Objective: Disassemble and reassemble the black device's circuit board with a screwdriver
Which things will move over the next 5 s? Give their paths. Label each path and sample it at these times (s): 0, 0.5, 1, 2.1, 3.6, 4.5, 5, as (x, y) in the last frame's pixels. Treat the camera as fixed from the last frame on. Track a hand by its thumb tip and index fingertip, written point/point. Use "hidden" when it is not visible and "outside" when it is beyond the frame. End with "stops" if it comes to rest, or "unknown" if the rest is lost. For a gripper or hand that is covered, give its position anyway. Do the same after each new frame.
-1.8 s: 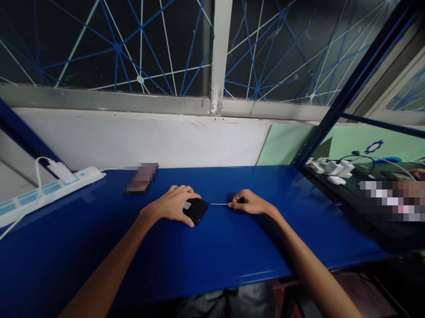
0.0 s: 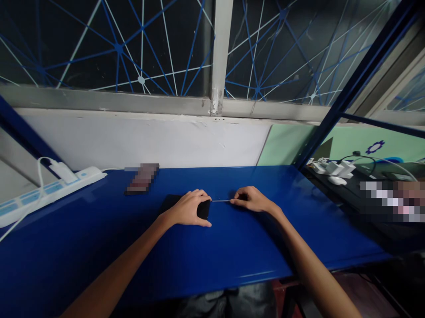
left hand: (213, 228)/(214, 202) (212, 227)/(214, 201) (213, 228)/(213, 202) (211, 230)/(213, 204) (215, 224)/(219, 200) (218, 218)/(218, 203) (218, 218)/(218, 204)

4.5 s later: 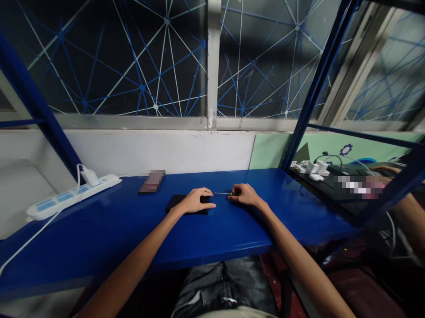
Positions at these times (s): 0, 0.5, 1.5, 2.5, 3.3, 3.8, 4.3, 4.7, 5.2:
black and yellow screwdriver: (230, 194) (230, 194) (227, 204) stops
left hand: (216, 206)/(217, 197) (216, 207)/(217, 198) (207, 213)/(210, 195) stops
right hand: (228, 198)/(235, 195) (229, 198)/(234, 196) (228, 204)/(232, 209) (228, 204)/(232, 209) (226, 206)/(234, 207) (226, 201)/(231, 204) (227, 210)/(232, 203) (226, 202)/(230, 205) (227, 209)/(233, 204)

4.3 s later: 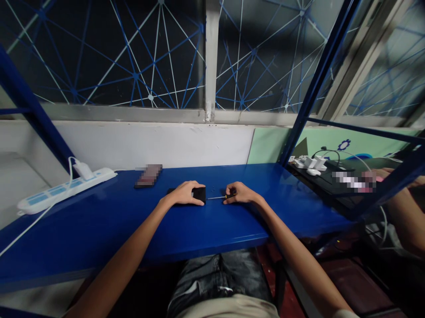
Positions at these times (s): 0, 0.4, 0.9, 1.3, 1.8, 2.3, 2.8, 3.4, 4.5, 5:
left hand: (205, 205)/(206, 187) (205, 205)/(206, 187) (204, 205)/(206, 187) (204, 205)/(207, 187) (204, 205)/(207, 187) (204, 205)/(206, 187) (204, 205)/(207, 187) (208, 203)/(210, 200) stops
right hand: (224, 203)/(229, 197) (223, 196)/(227, 199) (224, 203)/(230, 198) (223, 195)/(228, 198) (224, 202)/(231, 199) (223, 196)/(227, 198) (225, 203)/(230, 197) (225, 202)/(231, 195) (225, 203)/(229, 196) (224, 198)/(227, 197)

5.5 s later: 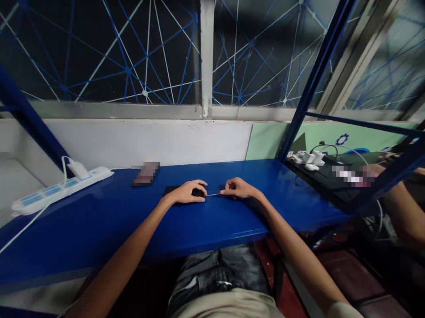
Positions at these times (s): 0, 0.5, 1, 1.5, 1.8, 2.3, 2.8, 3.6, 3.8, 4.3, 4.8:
black device casing: (184, 193) (184, 193) (184, 192) (183, 193) (186, 193) (193, 189) (197, 189) stops
black and yellow screwdriver: (222, 193) (223, 193) (223, 192) (228, 182) (229, 182) (229, 181) (231, 177) (229, 181) (219, 183) stops
left hand: (206, 200)/(207, 198) (206, 201)/(207, 198) (207, 198)/(207, 197) (207, 186)/(209, 181) (199, 204)/(206, 179) (210, 196)/(209, 180) (213, 194)/(213, 180) (208, 193)/(209, 179) (209, 193)/(209, 180) (198, 195)/(198, 182) (192, 202)/(190, 190)
right hand: (221, 193)/(228, 194) (223, 197)/(230, 194) (224, 199)/(229, 191) (226, 187)/(233, 184) (226, 185)/(234, 184) (226, 185)/(234, 184) (230, 178)/(230, 177) (238, 175)/(233, 177) (241, 178)/(237, 181) (223, 180)/(220, 178) (205, 200)/(205, 188)

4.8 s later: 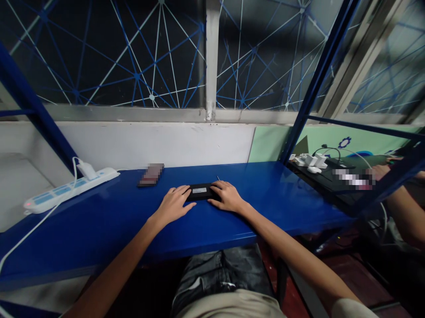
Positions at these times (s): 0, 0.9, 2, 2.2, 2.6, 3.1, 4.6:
green circuit board with yellow ports: hidden hidden (199, 199) (200, 198) (204, 205) (203, 209) (200, 199)
left hand: (196, 203)/(194, 191) (198, 212)/(195, 193) (191, 197)/(189, 191) (189, 193)/(188, 188) (188, 195)/(190, 195) (189, 200)/(189, 203) (188, 191)/(189, 194)
right hand: (209, 201)/(209, 189) (208, 211)/(212, 196) (210, 196)/(213, 191) (213, 192)/(214, 188) (214, 194)/(217, 192) (215, 196)/(219, 198) (225, 189)/(229, 187)

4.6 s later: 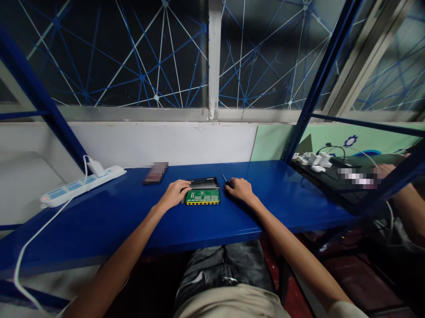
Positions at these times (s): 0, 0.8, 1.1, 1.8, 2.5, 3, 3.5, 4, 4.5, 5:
black and yellow screwdriver: (228, 183) (228, 184) (230, 179) (220, 157) (216, 169) stops
left hand: (191, 188)/(192, 191) (192, 184)/(193, 186) (191, 186)/(190, 189) (207, 205)/(209, 187) (213, 186)/(216, 183) (213, 185)/(216, 186) (213, 185)/(216, 185) (214, 184)/(216, 184) (216, 184)/(217, 185) (217, 202)/(219, 186)
right hand: (227, 186)/(231, 185) (229, 186)/(232, 186) (230, 182)/(233, 181) (221, 146)/(223, 152) (210, 164)/(216, 167) (209, 166)/(215, 169) (206, 169)/(215, 172) stops

